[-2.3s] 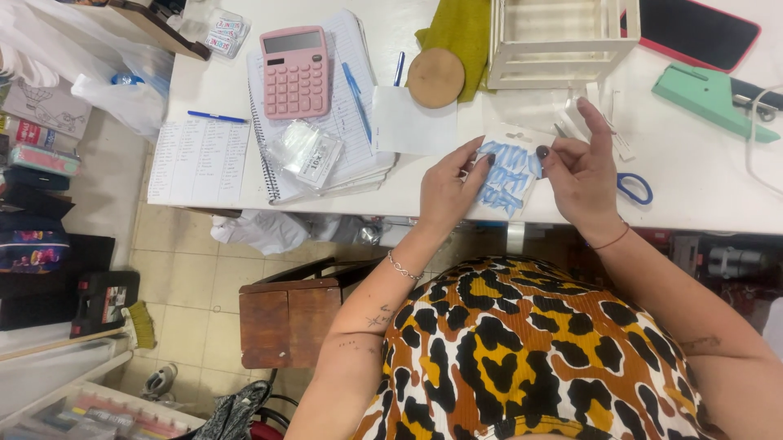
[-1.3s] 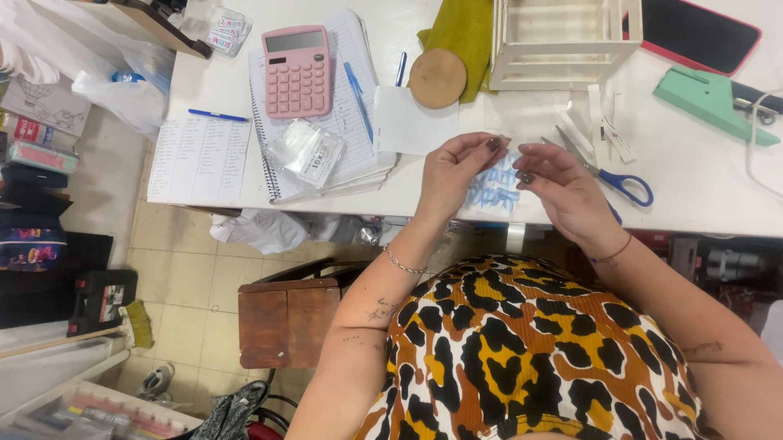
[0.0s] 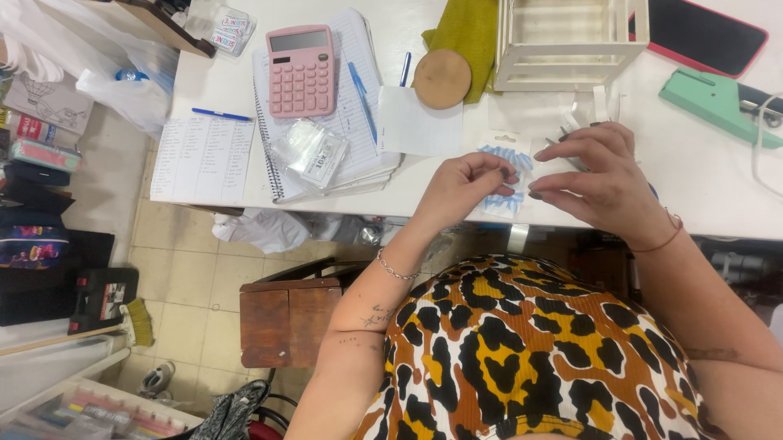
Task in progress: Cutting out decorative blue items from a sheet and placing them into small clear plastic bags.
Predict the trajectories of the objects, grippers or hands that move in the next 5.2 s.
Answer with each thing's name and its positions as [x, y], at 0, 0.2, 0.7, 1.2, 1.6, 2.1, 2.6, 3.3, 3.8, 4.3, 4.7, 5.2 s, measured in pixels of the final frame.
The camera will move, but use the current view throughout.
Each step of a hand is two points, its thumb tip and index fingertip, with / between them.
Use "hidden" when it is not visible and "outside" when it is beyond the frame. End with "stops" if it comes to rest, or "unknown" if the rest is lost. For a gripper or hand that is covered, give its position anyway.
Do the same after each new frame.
white card with blue cut-out decorations: [504, 171] [504, 171] [504, 171] [499, 176] [499, 174] [513, 188] [508, 189] [499, 190] [494, 174] stops
left hand: [501, 178]/[511, 173] [510, 188]/[519, 180] [509, 181]/[524, 173] [474, 155]/[467, 128] [478, 157]/[478, 124] [494, 175]/[504, 158] [494, 175]/[503, 156] [491, 171]/[492, 155] [489, 151]/[489, 138] [484, 148]/[489, 135] [485, 145]/[488, 137] [484, 146]/[480, 132]
right hand: [536, 198]/[536, 194] [542, 209]/[542, 182] [555, 186]/[529, 154] [537, 171]/[542, 140] [532, 172]/[533, 148] [553, 154]/[540, 146] [534, 170]/[528, 160] [528, 171]/[524, 154] [517, 151]/[514, 140] [517, 149]/[515, 138] [517, 147]/[515, 136] [511, 148]/[508, 140]

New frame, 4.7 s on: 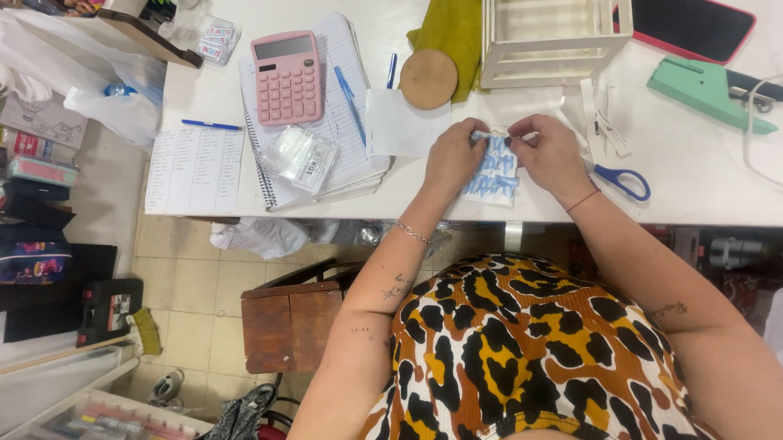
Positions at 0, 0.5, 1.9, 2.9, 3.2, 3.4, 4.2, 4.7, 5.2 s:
white card with blue cut-out decorations: [494, 169] [493, 170] [504, 159] [504, 159] [504, 159] [504, 159] [501, 157] [501, 152] [501, 147]
left hand: [483, 143]/[486, 134] [481, 144]/[477, 130] [483, 225]/[489, 227] [483, 216]/[487, 206] [481, 221]/[497, 211] [488, 217]/[503, 213] [500, 199]/[505, 158] [505, 178]/[497, 159] [488, 172]/[495, 162]
right hand: [515, 143]/[512, 132] [509, 145]/[505, 136] [498, 230]/[494, 212] [505, 231]/[508, 224] [514, 224]/[508, 178] [518, 219]/[495, 182] [548, 204]/[553, 170] [555, 192]/[547, 173] [531, 204]/[529, 189]

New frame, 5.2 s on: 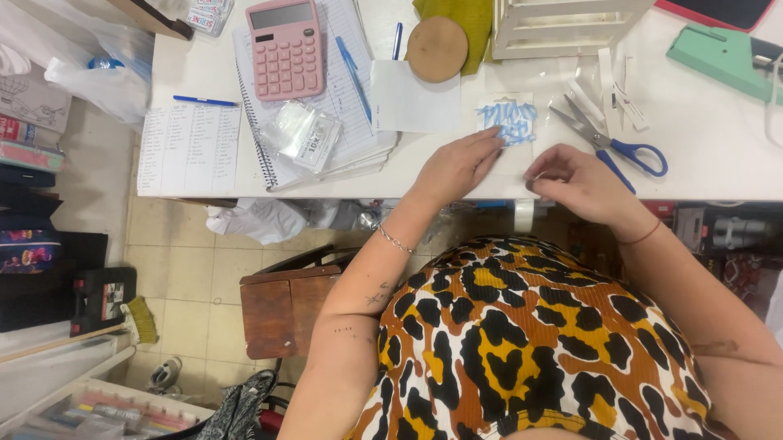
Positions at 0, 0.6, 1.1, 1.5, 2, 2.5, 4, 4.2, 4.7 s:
light blue pen: [355, 78] [355, 78] [355, 78] [355, 78] [355, 78] [355, 78] [500, 144] [517, 149] [499, 138]
small white paper sheet: [416, 99] [416, 99] [416, 99] [416, 99] [416, 99] [416, 99] [436, 143] [445, 151] [442, 150]
left hand: [493, 155]/[500, 144] [495, 156]/[504, 143] [508, 166]/[507, 154] [508, 166]/[504, 162] [504, 170]/[507, 165] [502, 183]/[503, 170] [431, 187]/[422, 170] [443, 207]/[428, 184] [455, 227]/[454, 200]
right hand: [536, 188]/[535, 172] [518, 172]/[535, 159] [518, 167]/[537, 161] [532, 177]/[549, 173] [528, 183]/[524, 173] [514, 187]/[516, 178] [475, 137]/[457, 158] [504, 131]/[493, 139] [451, 167]/[450, 160]

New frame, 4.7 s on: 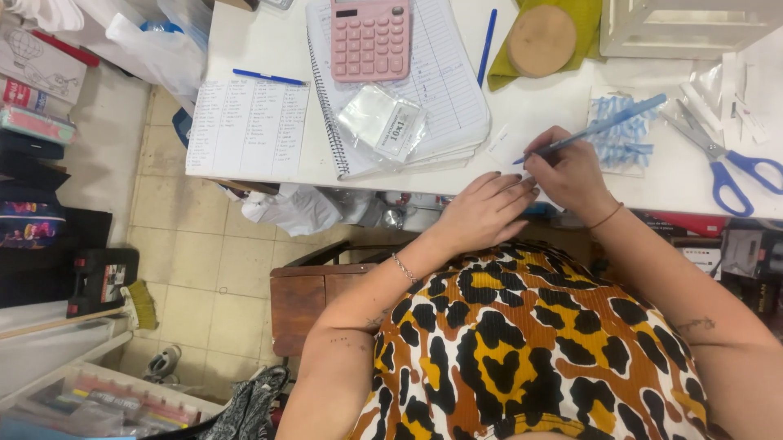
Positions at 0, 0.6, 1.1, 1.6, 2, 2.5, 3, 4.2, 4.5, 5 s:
light blue pen: [591, 130] [575, 144] [576, 148] [575, 146] [575, 146] [576, 143] [605, 112] [555, 81] stops
small white paper sheet: [532, 137] [532, 137] [532, 137] [532, 137] [532, 137] [532, 137] [532, 137] [536, 140] [563, 154] [613, 156]
left hand: [532, 218]/[537, 189] [511, 188]/[498, 159] [509, 184]/[498, 160] [508, 183]/[498, 159] [508, 183]/[498, 160] [505, 182]/[497, 161] [512, 189]/[508, 158] [507, 171]/[504, 146] [522, 182]/[498, 132] [565, 168]/[571, 123]
right hand: [527, 158]/[526, 150] [521, 161]/[520, 158] [520, 161]/[522, 160] [521, 161]/[522, 160] [522, 158]/[522, 160] [523, 157]/[525, 157] [540, 130]/[537, 150] [517, 229]/[522, 195] [542, 164]/[540, 160] [594, 153]/[591, 145]

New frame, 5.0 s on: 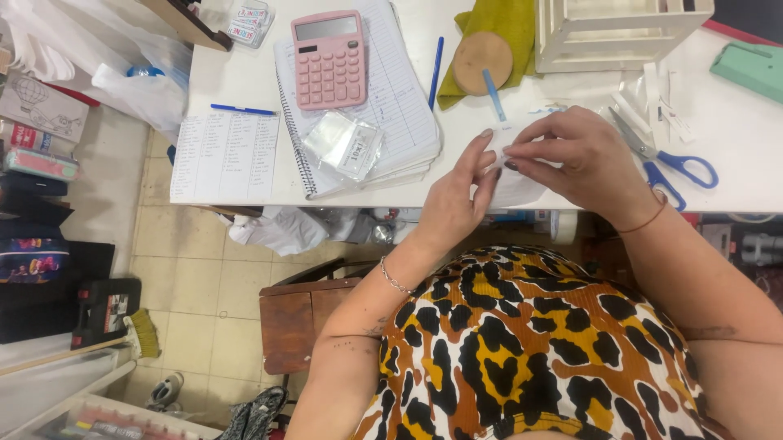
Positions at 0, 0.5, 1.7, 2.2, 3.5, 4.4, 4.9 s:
small white paper sheet: [520, 159] [537, 154] [480, 123] stops
white wooden crate: [617, 29] [617, 29] [617, 29] [617, 29] [617, 29] [614, 11] outside
left hand: [492, 173]/[487, 132] [519, 161]/[528, 125] [524, 147]/[542, 122] [520, 155]/[522, 136] [528, 166]/[525, 153] [540, 129]/[536, 112] [545, 112]/[543, 99]
right hand: [516, 157]/[511, 151] [538, 145]/[545, 141] [583, 111]/[577, 107] [572, 110]/[573, 107] [568, 112]/[570, 111] [637, 40]/[649, 12] [704, 8]/outside

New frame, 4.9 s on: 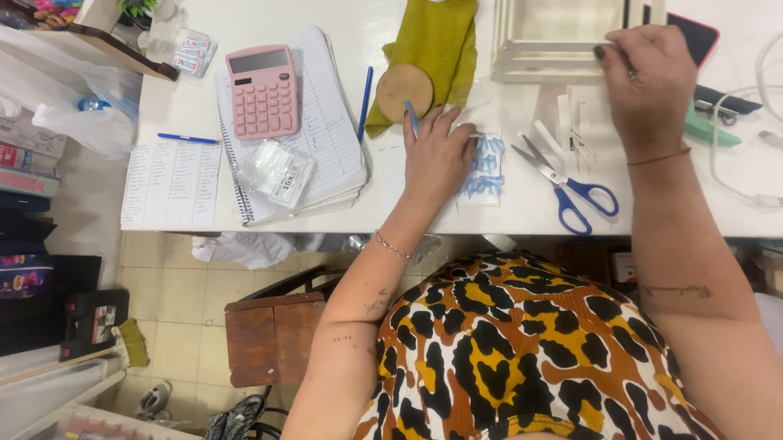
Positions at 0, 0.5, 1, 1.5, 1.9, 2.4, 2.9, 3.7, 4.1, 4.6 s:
white card with blue cut-out decorations: [482, 167] [482, 167] [482, 167] [476, 134] [486, 132] [580, 99] [563, 109] [571, 110] [550, 113] [591, 103]
white wooden crate: [575, 34] [656, 36] [673, 47] stops
small clear plastic bag: [495, 108] [494, 104] [494, 85] [492, 63] [478, 64] [488, 73] [507, 102] [502, 114] [497, 124] [506, 126]
blue-handled scissors: [558, 180] [558, 180] [550, 167] [625, 185] [625, 185] [625, 185] [625, 185] [625, 185] [625, 185] hidden
left hand: [472, 142]/[470, 129] [477, 105]/[478, 85] [481, 68]/[476, 65] [481, 53]/[476, 35] [454, 49]/[444, 21] [445, 48]/[428, 23] [472, 109]/[479, 92] [459, 111]/[459, 92] [525, 162]/[517, 153] [477, 124]/[455, 96]
right hand: [605, 44]/[609, 36] [687, 44]/[689, 37] [533, 172]/[530, 160] [511, 123]/[507, 125] [509, 144]/[510, 128] [591, 127]/[592, 111] [577, 125]/[571, 116] [586, 128]/[577, 119] [571, 120]/[563, 122] [609, 120]/[594, 110]

